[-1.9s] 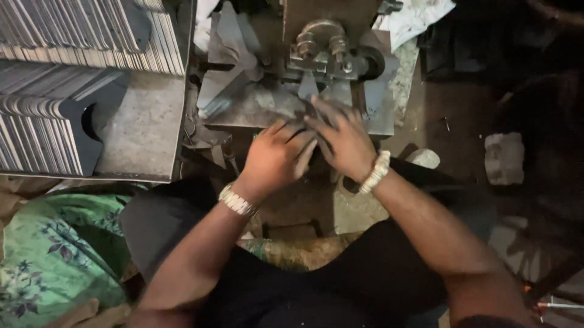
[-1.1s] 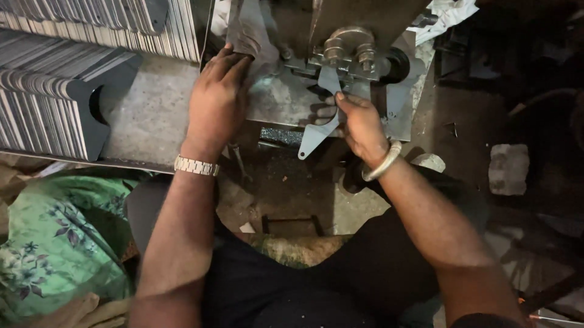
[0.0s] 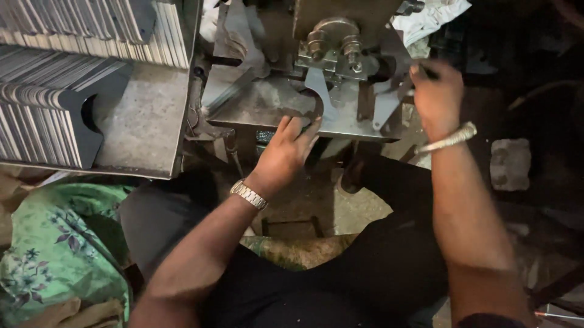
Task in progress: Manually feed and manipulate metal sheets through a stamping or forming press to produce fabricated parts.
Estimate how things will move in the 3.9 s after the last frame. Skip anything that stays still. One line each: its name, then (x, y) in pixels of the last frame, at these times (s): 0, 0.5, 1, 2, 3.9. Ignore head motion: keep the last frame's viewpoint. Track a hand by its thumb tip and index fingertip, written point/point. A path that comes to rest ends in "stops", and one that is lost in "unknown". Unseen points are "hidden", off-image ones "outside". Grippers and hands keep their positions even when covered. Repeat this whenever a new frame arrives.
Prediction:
grey notched metal plate: (327, 109) (326, 112) (315, 150) (306, 118) (303, 118)
left hand: (308, 146)/(317, 123) (312, 146)/(319, 124) (254, 115)/(252, 84) (228, 124)/(229, 108) unknown
right hand: (412, 70)/(417, 67) (385, 97)/(395, 84) (317, 155)/(318, 157) (316, 102)/(324, 100) (311, 97)/(303, 110)

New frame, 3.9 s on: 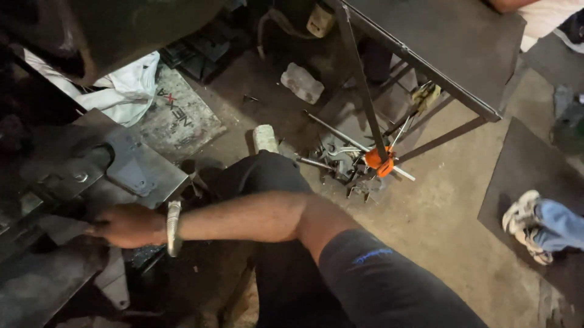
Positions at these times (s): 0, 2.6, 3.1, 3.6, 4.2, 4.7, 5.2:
grey notched metal plate: (102, 251) (143, 263) (147, 253) (152, 240) (124, 132) (114, 137) (102, 143)
right hand: (82, 235)/(96, 244) (134, 265)/(135, 261) (133, 260)/(132, 254) (140, 244)/(143, 244) (99, 120)/(99, 114) (88, 146)/(89, 136) (94, 234)/(57, 239)

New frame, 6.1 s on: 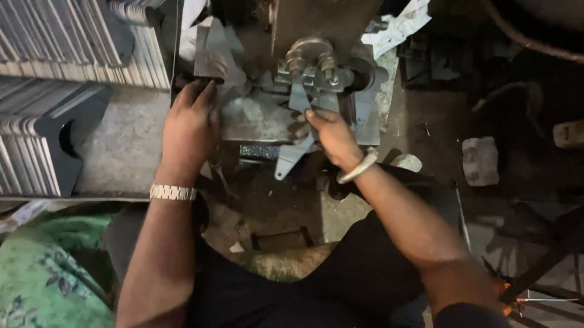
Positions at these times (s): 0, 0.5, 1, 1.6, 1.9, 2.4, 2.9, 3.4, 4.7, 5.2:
grey notched metal plate: (308, 130) (303, 124) (368, 118) (375, 89) (375, 89) (375, 89) (375, 89) (375, 89) hidden hidden
grey notched metal plate: hidden hidden (306, 123) (312, 123) (310, 123) (308, 149) (304, 124) (307, 127) (378, 88) (378, 88)
grey notched metal plate: hidden hidden hidden hidden hidden hidden hidden (229, 89) (310, 119) (309, 152)
left hand: (215, 107)/(212, 81) (209, 100)/(213, 80) (287, 160)/(296, 134) (291, 177)/(303, 136) (299, 160)/(305, 138) (228, 123)/(221, 94) (214, 99)/(212, 81) (223, 115)/(220, 88) (298, 158)/(302, 132) (296, 170)/(298, 145)
right hand: (308, 110)/(300, 119) (302, 102)/(296, 112) (370, 111)/(370, 111) (386, 70)/(397, 67) (322, 143)/(316, 120) (310, 138)/(305, 144) (307, 105)/(300, 111) (311, 115)/(304, 120) (378, 70)/(390, 65) (312, 158)/(304, 140)

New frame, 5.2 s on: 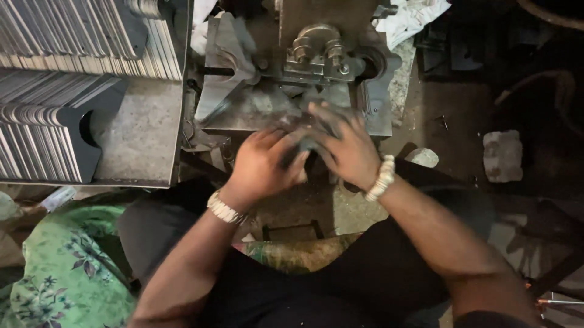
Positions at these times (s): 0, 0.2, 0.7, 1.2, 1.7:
grey notched metal plate: (312, 135) (318, 143) (310, 113) (314, 118) (391, 81)
grey notched metal plate: hidden hidden hidden (297, 115) (318, 110)
left hand: (299, 152)/(301, 126) (247, 113)/(243, 88) (221, 93)/(222, 68) (274, 143)/(279, 124) (308, 143)/(312, 120)
right hand: (316, 142)/(307, 123) (318, 140)/(317, 139) (314, 91)/(307, 102) (321, 103)/(317, 102) (403, 66)/(407, 62)

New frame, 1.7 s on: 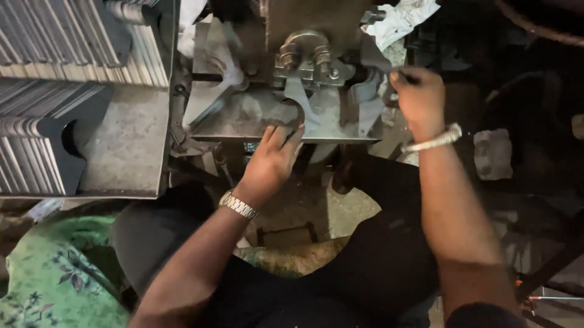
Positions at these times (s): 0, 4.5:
left hand: (299, 150)/(302, 127) (423, 126)/(454, 106)
right hand: (393, 72)/(397, 67) (279, 186)/(279, 181)

